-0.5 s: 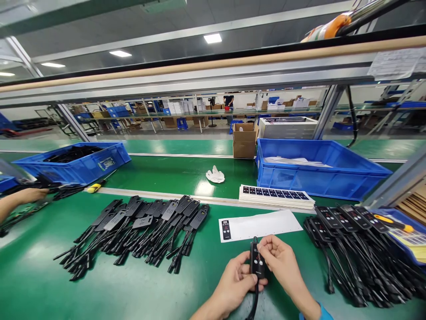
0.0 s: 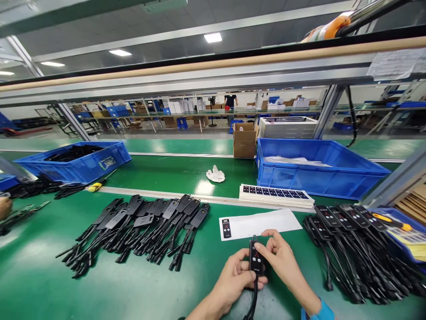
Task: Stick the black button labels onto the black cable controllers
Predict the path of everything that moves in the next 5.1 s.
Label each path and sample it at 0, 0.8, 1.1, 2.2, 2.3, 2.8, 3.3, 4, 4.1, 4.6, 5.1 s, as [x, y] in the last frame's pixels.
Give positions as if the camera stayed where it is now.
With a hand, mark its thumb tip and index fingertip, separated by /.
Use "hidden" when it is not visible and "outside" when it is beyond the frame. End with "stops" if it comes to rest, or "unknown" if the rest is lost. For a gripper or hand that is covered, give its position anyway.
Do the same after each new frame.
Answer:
black cable controller: [256, 261] [249, 259] [264, 232] hidden hidden hidden hidden hidden hidden hidden hidden
black button label: [256, 257] [249, 251] [262, 228] hidden hidden hidden hidden hidden hidden hidden hidden
black cable controller: [199, 217] [199, 217] [199, 217] [199, 217] [199, 217] [199, 217] [192, 217] [248, 257] [252, 263] [256, 266] [257, 266]
black button label: [226, 228] [226, 228] [226, 228] [226, 228] [226, 228] [225, 234] [254, 243] [261, 255] [257, 258] [256, 263] [257, 263]
left hand: [262, 275]/[259, 258] [252, 251]/[252, 252] [246, 252]/[245, 234] [257, 277]/[254, 237] [257, 278]/[254, 238] [258, 275]/[254, 239] [199, 228]/[197, 215] [258, 270]/[252, 248] [263, 281]/[256, 251] [265, 289]/[261, 255] [265, 282]/[261, 252]
right hand: [256, 243]/[260, 236] [250, 252]/[240, 245] [269, 241]/[264, 223] [230, 230]/[228, 221] [230, 229]/[228, 220] [228, 225]/[225, 229] [264, 240]/[264, 240] [264, 240]/[266, 246] [262, 243]/[263, 247] [257, 248]/[259, 252] [256, 249]/[260, 253]

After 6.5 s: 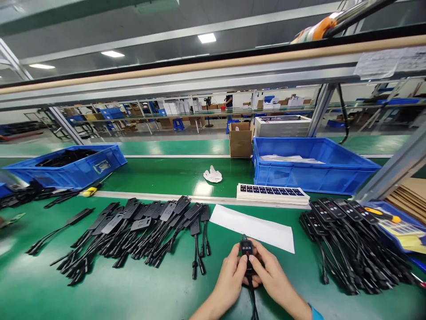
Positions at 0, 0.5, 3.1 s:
black cable controller: [248, 258] [280, 217] hidden
black button label: [247, 251] [277, 213] hidden
sheet of black button labels: [272, 190] [272, 190] [255, 202]
left hand: [250, 254]/[251, 246] [234, 240]/[245, 236] [219, 226]/[228, 225]
right hand: [250, 253]/[243, 238] [284, 227]/[277, 211] [259, 207]/[251, 205]

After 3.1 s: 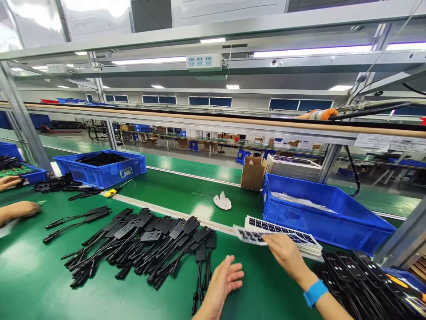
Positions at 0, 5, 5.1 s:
sheet of black button labels: [265, 237] outside outside
left hand: [229, 255]/[236, 257] outside outside

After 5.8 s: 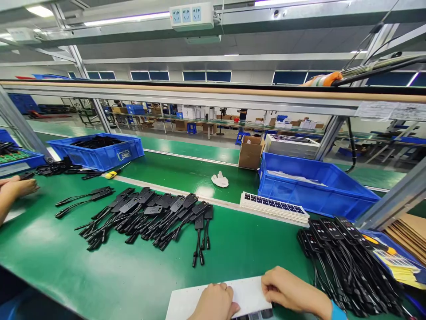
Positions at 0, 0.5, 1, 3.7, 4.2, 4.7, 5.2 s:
sheet of black button labels: [225, 300] [227, 299] [230, 297] [215, 216] stops
left hand: [234, 308]/[229, 298] [235, 310]/[229, 298] [229, 305]/[228, 304] [235, 236]/[234, 234] unknown
right hand: [270, 298]/[269, 305] [272, 287]/[271, 295] [264, 276]/[269, 288] unknown

